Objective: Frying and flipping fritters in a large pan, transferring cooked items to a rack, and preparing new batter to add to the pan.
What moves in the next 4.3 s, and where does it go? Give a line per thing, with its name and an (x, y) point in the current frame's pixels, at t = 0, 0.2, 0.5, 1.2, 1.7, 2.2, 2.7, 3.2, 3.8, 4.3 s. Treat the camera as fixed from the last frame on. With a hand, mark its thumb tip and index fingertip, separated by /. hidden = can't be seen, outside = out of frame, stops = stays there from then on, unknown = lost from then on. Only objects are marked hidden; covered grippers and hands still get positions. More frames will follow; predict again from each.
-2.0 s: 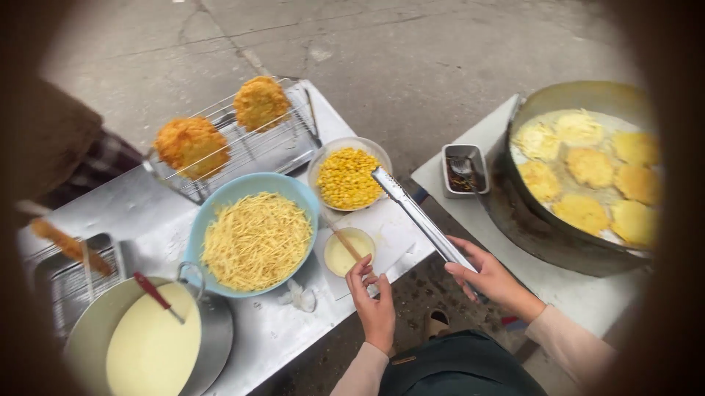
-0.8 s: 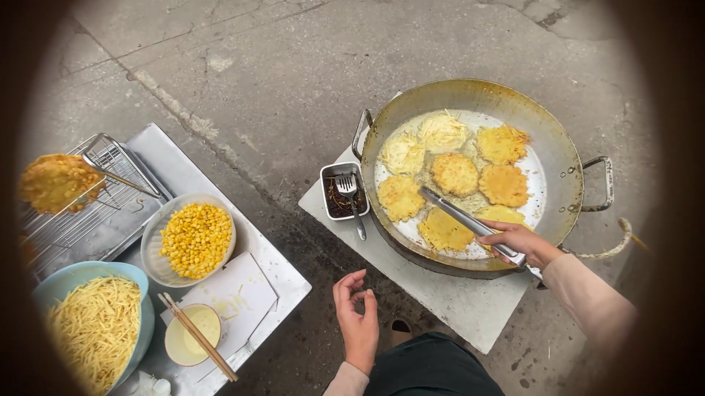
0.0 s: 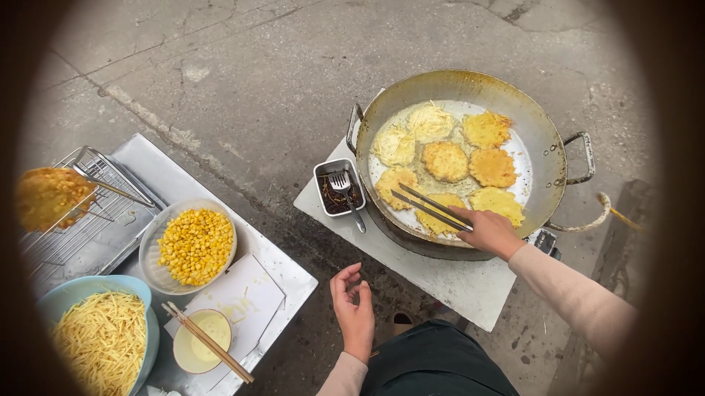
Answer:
metal tongs: (443, 212) (459, 197) (483, 193) (479, 202) (518, 208) (525, 189) (498, 191) (516, 200) (535, 189) (553, 188)
round golden fritter: (445, 161) (445, 161) (445, 161) (440, 163) (478, 155) (476, 157) (452, 163) (444, 169) stops
left hand: (362, 282)/(360, 267) (357, 285)/(355, 270) (362, 286)/(360, 272) (369, 284)/(368, 270) (369, 283)/(369, 269) (364, 288)/(363, 273) (366, 287)/(365, 273) (359, 289)/(358, 275) (238, 282)/(195, 280) (347, 282)/(332, 265)
right hand: (458, 235)/(449, 209) (474, 222)/(471, 194) (488, 212)/(492, 188) (503, 220)/(486, 192) (519, 228)/(522, 208) (523, 211)/(535, 189) (501, 215)/(512, 193) (540, 227)/(527, 197) (547, 221)/(549, 194) (551, 219)/(559, 199)

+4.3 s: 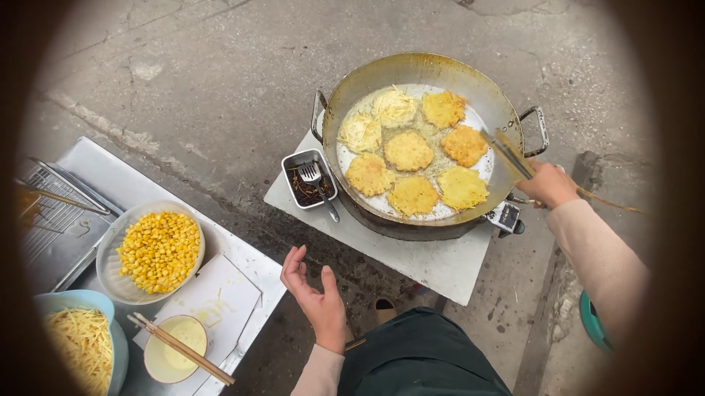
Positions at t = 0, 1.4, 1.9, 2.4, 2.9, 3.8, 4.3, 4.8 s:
metal tongs: (513, 158) (495, 195) (473, 198) (488, 196) (479, 208) (496, 191) (499, 143) (470, 134)
pale yellow shredded fritter: (463, 187) (463, 187) (463, 187) (444, 183) (445, 174) (449, 185) stops
left hand: (321, 268)/(305, 252) (333, 272)/(323, 254) (335, 269)/(325, 252) (340, 269)/(331, 251) (340, 270)/(331, 253) (344, 267)/(334, 250) (342, 253)/(332, 237) (341, 245)/(329, 230)
right hand: (513, 189)/(519, 169) (507, 208)/(494, 196) (492, 214)/(485, 190) (514, 219)/(502, 193) (525, 224)/(490, 202) (519, 207)/(509, 184) (519, 159)/(505, 139) (487, 147)/(473, 127)

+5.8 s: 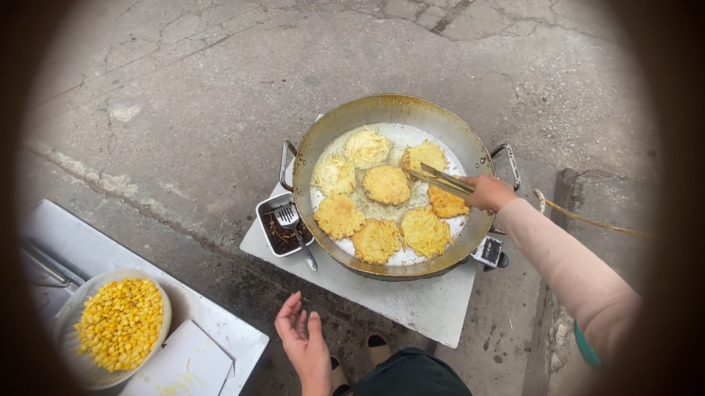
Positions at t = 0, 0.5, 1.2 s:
metal tongs: (449, 184) (440, 178) (442, 171)
left hand: (310, 315)/(297, 298) (299, 335)/(285, 319) (295, 340)/(281, 324)
right hand: (474, 199)/(462, 176) (462, 199)/(447, 177) (463, 190)/(455, 167)

